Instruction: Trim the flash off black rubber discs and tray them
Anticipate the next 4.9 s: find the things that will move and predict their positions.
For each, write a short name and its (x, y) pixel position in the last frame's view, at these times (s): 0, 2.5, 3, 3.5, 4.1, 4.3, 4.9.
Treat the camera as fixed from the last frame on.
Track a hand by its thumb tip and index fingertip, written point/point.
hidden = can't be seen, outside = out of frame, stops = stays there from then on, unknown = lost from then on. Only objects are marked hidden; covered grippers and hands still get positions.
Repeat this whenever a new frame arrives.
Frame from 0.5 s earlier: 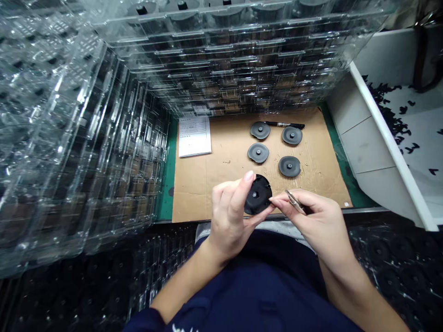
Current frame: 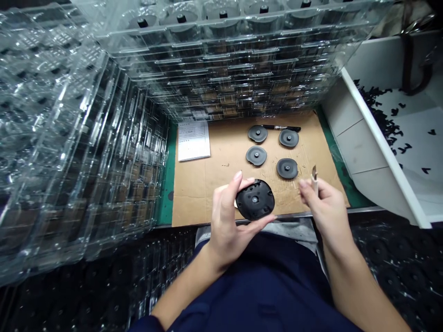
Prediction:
black rubber disc: hidden hidden hidden hidden (211, 202) (195, 195) (202, 187)
cream utility knife: (315, 184) (316, 175) stops
cream wedge-shaped sponge: hidden (233, 200) (233, 200) (233, 200) (233, 200) (234, 202) (206, 197)
left hand: (269, 219)/(237, 175) (293, 236)/(291, 223) unknown

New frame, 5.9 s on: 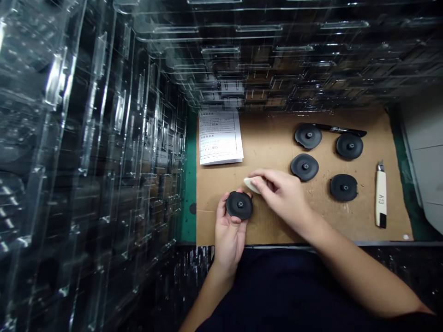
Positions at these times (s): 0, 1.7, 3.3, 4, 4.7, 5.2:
black rubber disc: (239, 205) (276, 265) outside (299, 291) (298, 280) (307, 303)
cream wedge-shaped sponge: (252, 184) outside (338, 269) (300, 229) outside (333, 304)
left hand: (238, 213)/(228, 195) (294, 292)/(270, 237) outside/(307, 263) (293, 325)/(286, 247) (317, 324)/(290, 254) outside/(289, 253)
right hand: (253, 189)/(246, 189) (309, 327)/(284, 327) (353, 286)/(329, 270) (300, 233)/(292, 222) outside outside/(325, 317)

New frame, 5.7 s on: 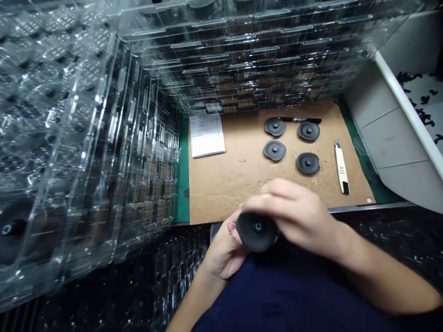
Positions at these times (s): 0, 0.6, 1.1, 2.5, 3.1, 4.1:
black rubber disc: (254, 224) (258, 231) (250, 218) (249, 222) (247, 216) (251, 226)
cream wedge-shaped sponge: (277, 205) (290, 200) (250, 198) (237, 202) (253, 209) (285, 192)
right hand: (268, 210)/(249, 212) (294, 210)/(283, 198) (267, 202)/(254, 193) (253, 205)/(235, 207) (271, 217)/(257, 199) (294, 194)/(285, 182)

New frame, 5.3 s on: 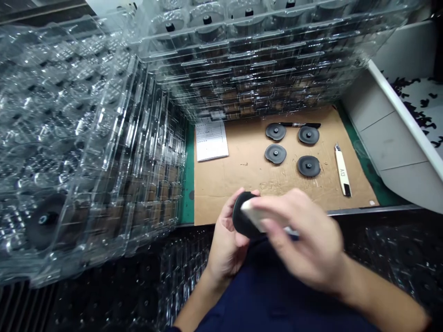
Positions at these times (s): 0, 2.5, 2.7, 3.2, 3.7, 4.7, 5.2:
black rubber disc: (247, 216) hidden (254, 218) (253, 198) (274, 191) outside outside
cream wedge-shaped sponge: (253, 213) (229, 217) (255, 180) (253, 186) stops
left hand: (247, 238)/(242, 193) (242, 223)/(252, 206) (238, 220)/(259, 199) (231, 193)/(254, 176) (287, 211)/(257, 162) outside outside
right hand: (265, 224)/(251, 207) (248, 216)/(231, 211) (251, 180)/(239, 179) (283, 201)/(273, 195) (293, 200)/(284, 182) unknown

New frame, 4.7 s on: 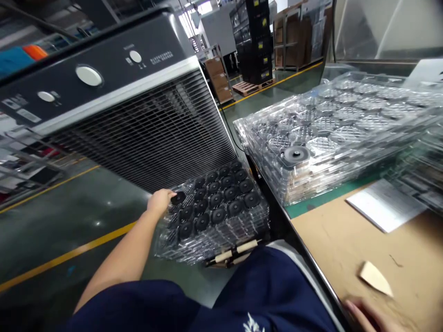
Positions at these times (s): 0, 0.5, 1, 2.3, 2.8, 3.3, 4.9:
black rubber disc: (177, 198) (187, 200) hidden hidden hidden hidden hidden
black rubber disc: hidden hidden hidden hidden hidden outside (366, 254)
cream wedge-shaped sponge: (375, 278) (375, 278) (375, 278) (375, 278) (375, 278) (375, 278) (384, 310)
left hand: (177, 194)/(175, 191) (188, 197)/(185, 194) (205, 192)/(209, 188) unknown

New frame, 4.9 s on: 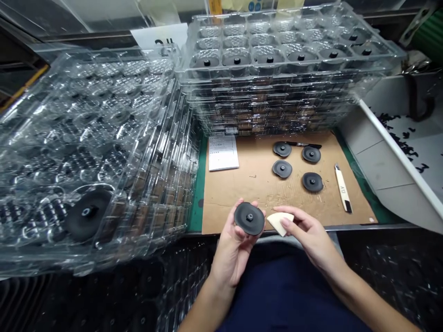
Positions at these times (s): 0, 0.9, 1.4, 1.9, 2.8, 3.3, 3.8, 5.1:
black rubber disc: (249, 218) (279, 222) (279, 214) (278, 207) (271, 204) (275, 213) hidden (280, 222)
cream wedge-shaped sponge: (280, 222) (258, 198) (267, 208) (248, 217) (257, 211) (285, 222) (256, 228) (283, 193)
left hand: (243, 225)/(243, 202) (287, 227)/(275, 198) unknown
right hand: (282, 218)/(275, 209) (289, 228)/(277, 215) (299, 214)/(279, 210) (289, 208)/(272, 200) (288, 217)/(273, 202) (299, 223)/(284, 212) (281, 222)/(267, 222) (297, 197)/(282, 193)

